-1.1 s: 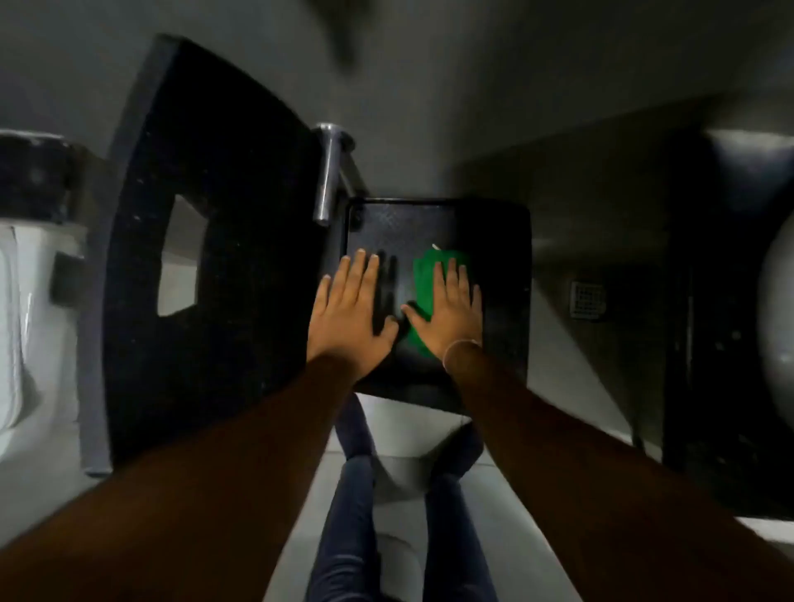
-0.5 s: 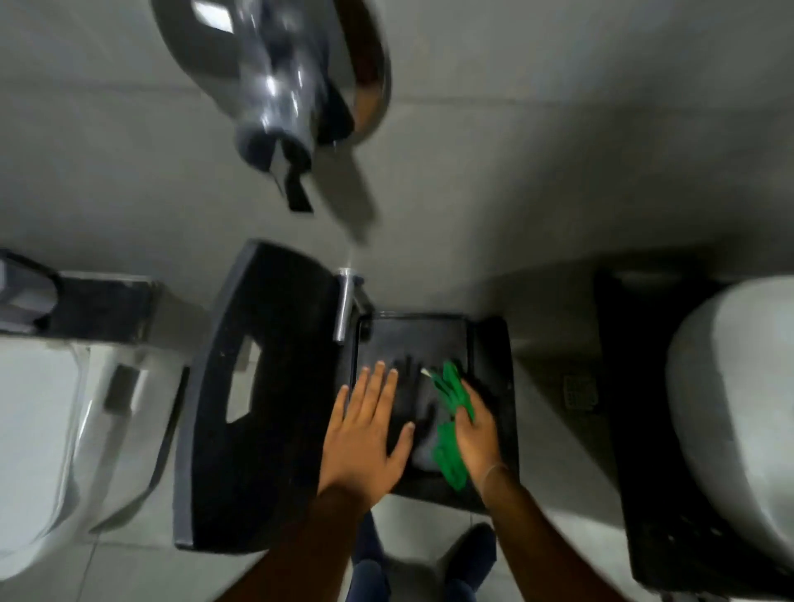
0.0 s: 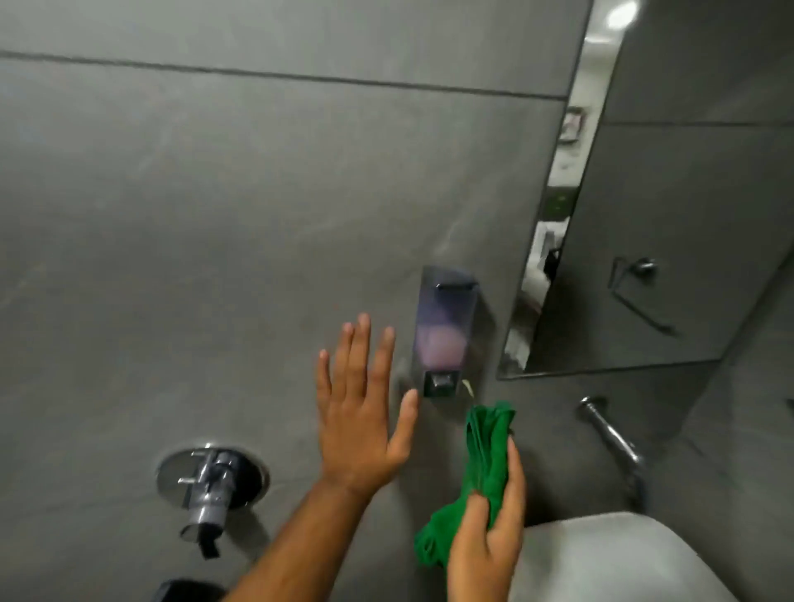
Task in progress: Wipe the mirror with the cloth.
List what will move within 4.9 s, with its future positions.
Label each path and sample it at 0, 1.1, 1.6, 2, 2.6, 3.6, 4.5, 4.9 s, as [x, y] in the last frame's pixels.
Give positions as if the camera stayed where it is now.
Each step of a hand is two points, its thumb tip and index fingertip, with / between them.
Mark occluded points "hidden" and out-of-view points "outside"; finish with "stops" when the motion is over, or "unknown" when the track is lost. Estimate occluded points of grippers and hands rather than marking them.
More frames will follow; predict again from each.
green cloth: [475, 482] [562, 246] outside outside outside outside [739, 312] [733, 327]
left hand: [414, 370]/[384, 309] [513, 98]/[526, 4] [518, 96]/outside [521, 105]/[529, 5] [528, 99]/[531, 6] [524, 103]/[532, 8] [535, 102]/[531, 10] [532, 103]/[530, 14]
right hand: [485, 488]/[521, 434] [529, 271]/[567, 232] outside outside outside outside [730, 310]/[768, 307] [727, 325]/[756, 321]

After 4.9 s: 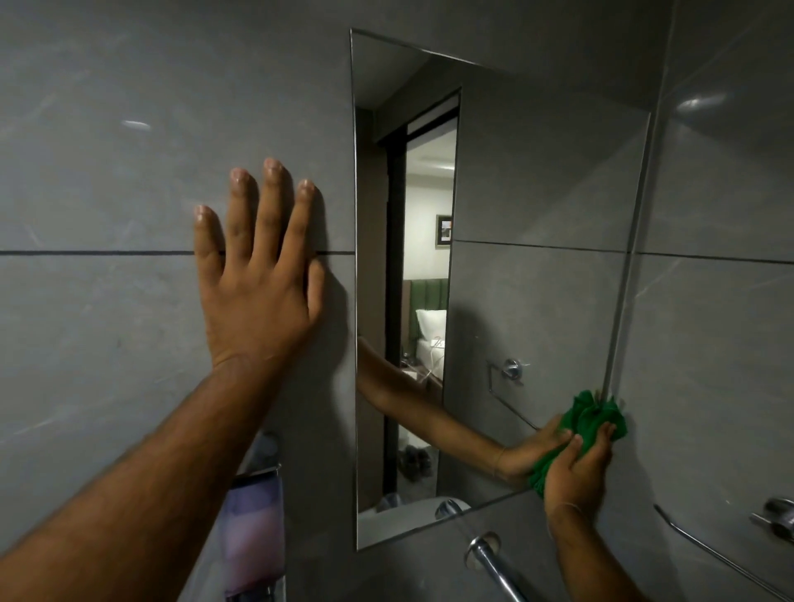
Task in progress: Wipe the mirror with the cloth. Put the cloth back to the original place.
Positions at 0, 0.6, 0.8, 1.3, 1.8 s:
green cloth: [584, 434] [746, 234] [530, 107] outside outside
left hand: [315, 259]/[288, 183] [315, 255]/[292, 174] [233, 223]/[195, 133] outside outside
right hand: [577, 436]/[601, 425] [730, 254]/[763, 210] [524, 156]/[536, 92] outside outside

